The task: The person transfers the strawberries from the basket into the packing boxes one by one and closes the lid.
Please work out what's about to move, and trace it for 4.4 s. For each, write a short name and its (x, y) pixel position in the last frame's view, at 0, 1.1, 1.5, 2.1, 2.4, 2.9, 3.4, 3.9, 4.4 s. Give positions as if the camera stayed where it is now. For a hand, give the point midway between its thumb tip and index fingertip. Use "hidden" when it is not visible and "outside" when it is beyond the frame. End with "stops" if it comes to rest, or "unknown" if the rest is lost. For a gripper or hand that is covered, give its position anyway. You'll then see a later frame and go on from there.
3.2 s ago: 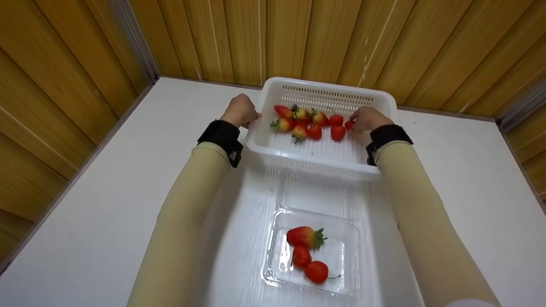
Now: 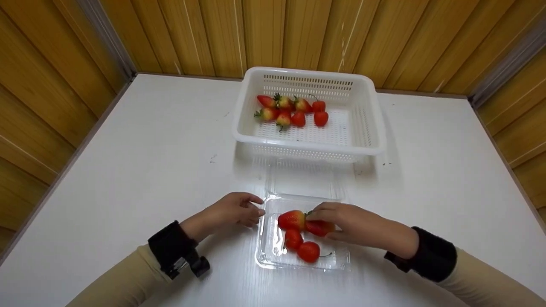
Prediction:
left hand: (269, 213) (271, 216) (272, 216) (273, 216) (272, 214) (257, 201) (241, 147) (234, 102) (232, 98)
right hand: (322, 233) (315, 233) (315, 235) (315, 235) (317, 235) (323, 236) (333, 185) (337, 110) (332, 89)

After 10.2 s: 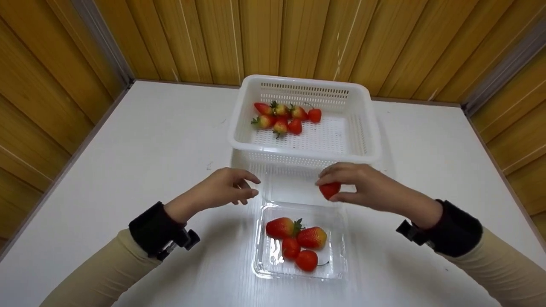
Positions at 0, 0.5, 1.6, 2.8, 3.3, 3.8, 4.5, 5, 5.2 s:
small red cherry-like fruit: (329, 188) (329, 248) (329, 259) (321, 261) (319, 262) (318, 261) stops
left hand: (263, 193) (260, 219) (270, 231) (272, 228) (272, 227) (272, 228) (251, 181) (233, 109) (232, 100)
right hand: (328, 197) (329, 259) (330, 270) (321, 273) (319, 271) (322, 271) (331, 233) (341, 140) (337, 103)

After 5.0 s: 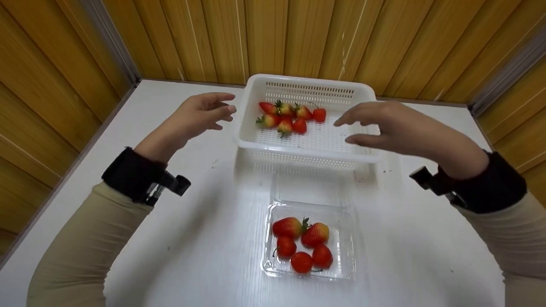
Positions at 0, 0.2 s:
right hand: (346, 140) (342, 102)

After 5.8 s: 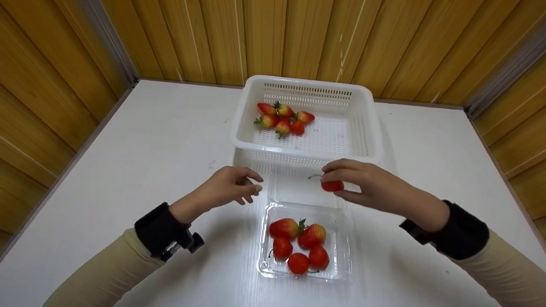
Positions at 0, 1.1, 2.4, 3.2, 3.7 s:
small red cherry-like fruit with stem: (333, 184) (331, 241) (328, 247) stops
left hand: (266, 190) (270, 229) (271, 229) (271, 229) (268, 223)
right hand: (334, 193) (332, 250) (325, 254) (327, 253) (332, 252)

